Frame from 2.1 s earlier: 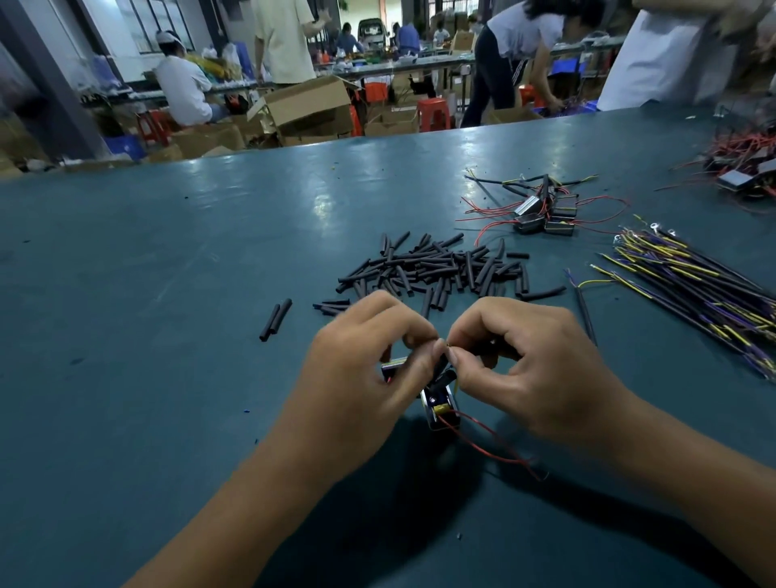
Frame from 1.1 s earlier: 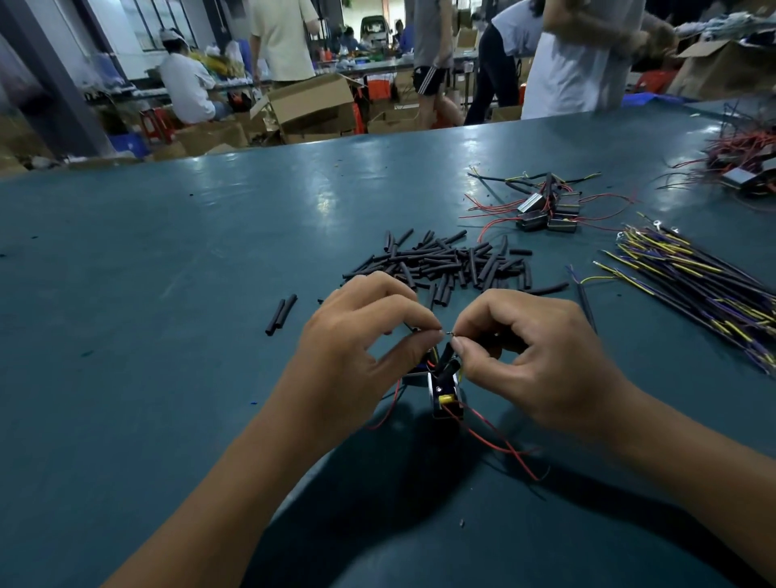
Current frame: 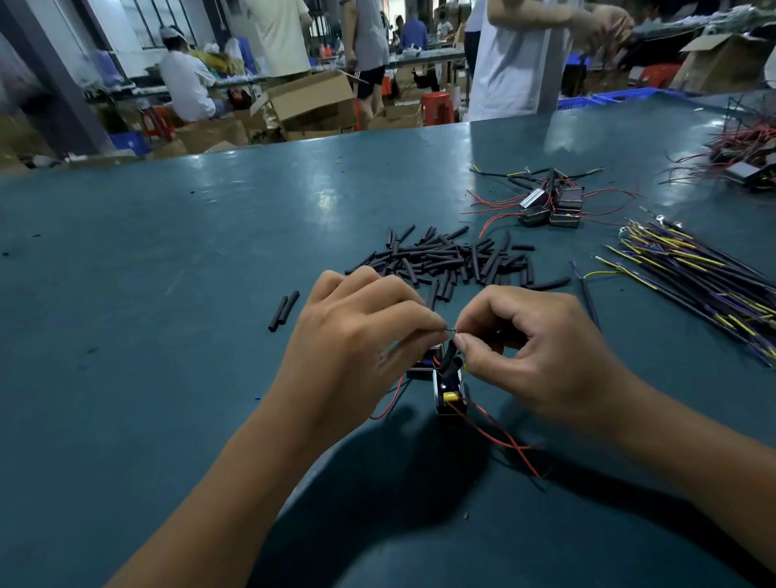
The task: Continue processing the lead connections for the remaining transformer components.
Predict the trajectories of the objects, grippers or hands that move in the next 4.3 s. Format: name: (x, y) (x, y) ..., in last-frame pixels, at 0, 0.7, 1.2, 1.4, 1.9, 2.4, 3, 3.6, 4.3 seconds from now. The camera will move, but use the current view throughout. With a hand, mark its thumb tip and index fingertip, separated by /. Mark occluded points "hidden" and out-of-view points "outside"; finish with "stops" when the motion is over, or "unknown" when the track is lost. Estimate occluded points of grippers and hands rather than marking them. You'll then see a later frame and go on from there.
small transformer assembly with red leads and black sleeved cable: (446, 387) (446, 386) (448, 388) (443, 398) (444, 398) (443, 402) (447, 397) (440, 395) (440, 396)
left hand: (441, 325)/(435, 325) (429, 323)/(434, 323) (436, 327)/(437, 336) (443, 339)/(448, 353) (439, 319)/(432, 328) (437, 326)/(424, 343) (441, 343)/(423, 357) (441, 338)/(431, 334) (433, 336)/(431, 361)

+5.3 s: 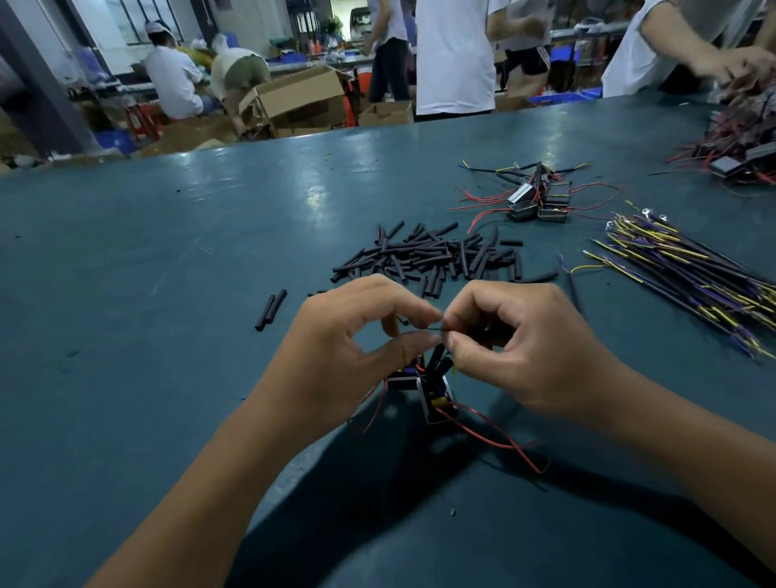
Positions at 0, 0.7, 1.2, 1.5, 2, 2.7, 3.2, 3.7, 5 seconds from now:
small transformer assembly with red leads and black sleeved cable: (432, 393) (436, 392) (426, 385) (427, 377) (439, 383) (419, 386) (412, 389) (407, 397) (406, 393)
left hand: (438, 339)/(438, 321) (434, 341)/(425, 359) (417, 329)/(404, 345) (409, 335)/(397, 349) (454, 361)/(437, 356) (447, 343)/(429, 349) (432, 344)/(431, 349) (440, 343)/(426, 338) (420, 322)/(422, 327)
right hand: (444, 338)/(452, 344) (440, 349)/(446, 346) (432, 340)/(440, 345) (448, 311)/(455, 323) (457, 355)/(442, 326) (446, 337)/(443, 332) (445, 337)/(449, 326) (444, 337)/(440, 332) (446, 332)/(439, 322)

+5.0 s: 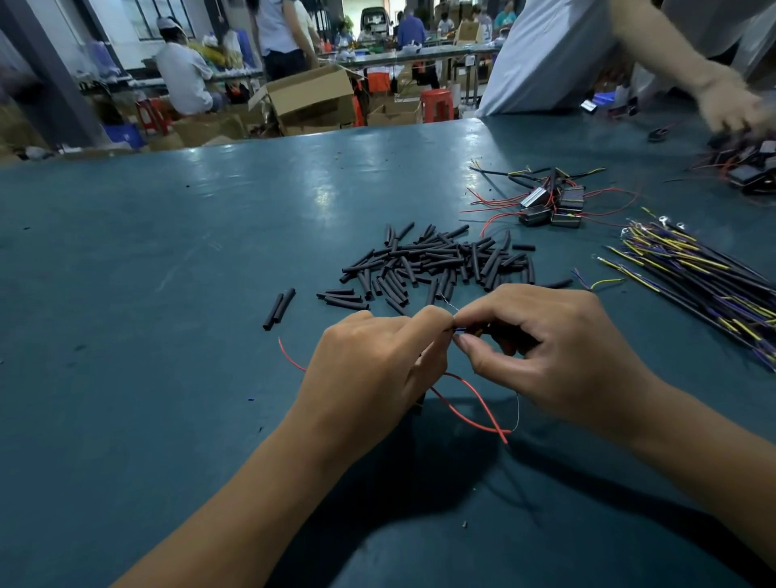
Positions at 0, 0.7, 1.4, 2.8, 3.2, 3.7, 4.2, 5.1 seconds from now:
left hand: (437, 326)/(438, 331) (455, 327)/(458, 351) (449, 349)/(448, 367) (448, 362)/(443, 358) (450, 365)/(442, 357) (452, 357)/(449, 356) (459, 350)/(452, 344) (457, 326)/(455, 330)
right hand: (463, 337)/(456, 326) (466, 339)/(455, 334) (458, 352)/(450, 341) (468, 345)/(476, 349) (466, 337)/(476, 347) (472, 337)/(461, 319) (481, 329)/(461, 295) (461, 344)/(467, 317)

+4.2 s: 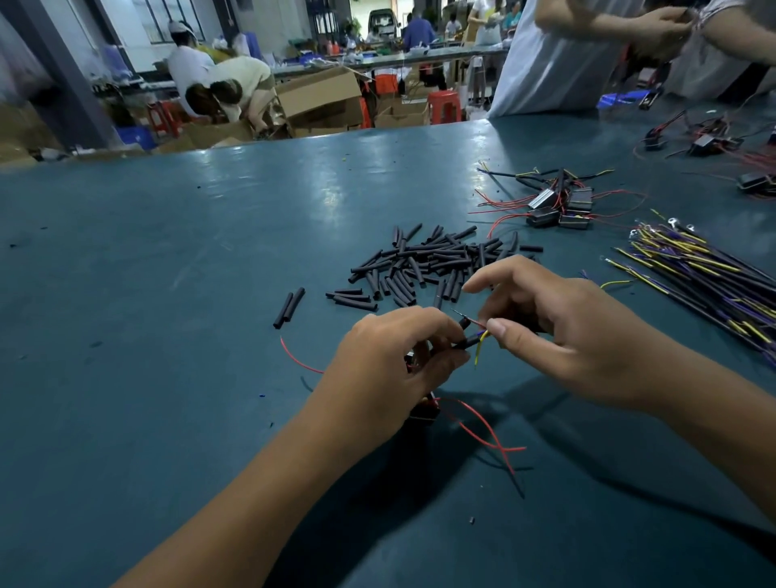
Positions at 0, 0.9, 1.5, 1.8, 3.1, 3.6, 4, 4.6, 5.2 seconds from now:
small transformer assembly with red leads and black sleeved cable: (426, 402) (425, 399) (427, 413) (434, 405) (427, 426) (424, 422) (419, 423) (422, 414) (415, 401)
left hand: (465, 350)/(458, 344) (463, 326)/(461, 330) (453, 324)/(458, 320) (465, 335)/(459, 315) (439, 330)/(435, 344) (442, 324)/(441, 327) (443, 332)/(442, 335) (450, 348)/(450, 330) (442, 348)/(445, 343)
right hand: (487, 329)/(467, 296) (467, 343)/(473, 317) (472, 335)/(478, 339) (475, 326)/(479, 331) (469, 326)/(467, 328) (470, 325)/(465, 323) (471, 331)/(461, 325) (477, 329)/(479, 331) (470, 331)/(473, 346)

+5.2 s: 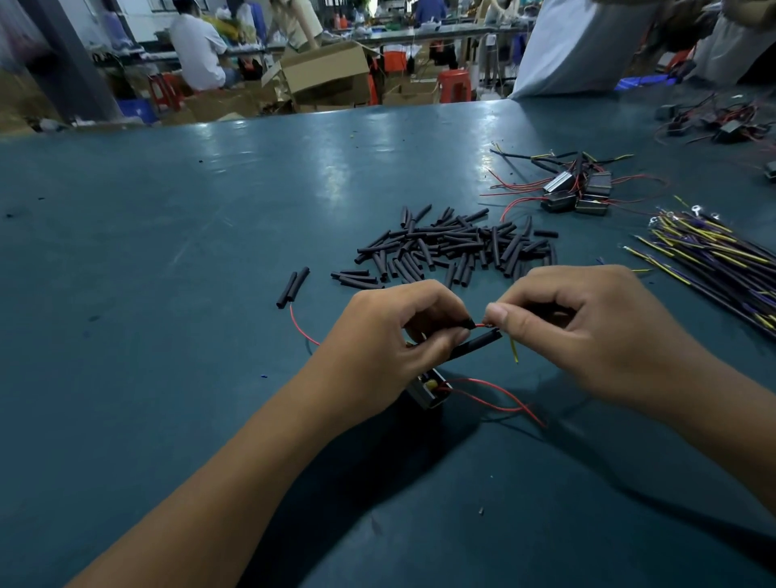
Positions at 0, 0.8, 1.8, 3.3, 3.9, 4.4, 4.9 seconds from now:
small transformer assembly with red leads and black sleeved cable: (429, 386) (428, 382) (441, 387) (435, 388) (431, 394) (438, 390) (451, 368)
left hand: (459, 331)/(463, 326) (463, 338)/(464, 330) (475, 319)/(479, 317) (478, 335)/(468, 317) (485, 325)/(467, 323) (471, 308)/(467, 314) (469, 295)/(458, 310)
right hand: (492, 314)/(494, 330) (483, 313)/(509, 342) (489, 302)/(503, 319) (500, 309)/(507, 307) (500, 310)/(500, 308) (522, 260)/(523, 254) (471, 297)/(470, 313)

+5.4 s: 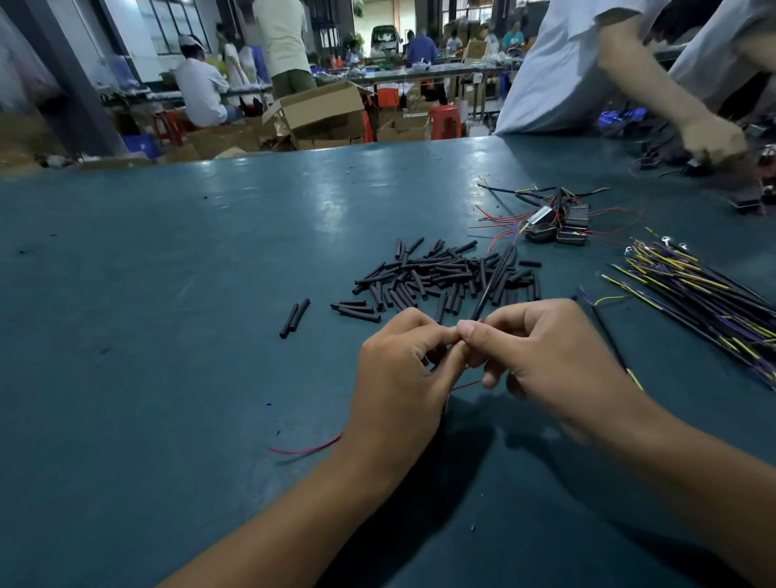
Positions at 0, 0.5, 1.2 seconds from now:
small transformer assembly with red leads and black sleeved cable: (446, 394) (463, 394) (546, 204)
left hand: (462, 339)/(467, 339) (438, 321)/(450, 310) (421, 322)/(434, 319)
right hand: (459, 320)/(465, 351) (480, 308)/(495, 339) (581, 119)/(587, 148)

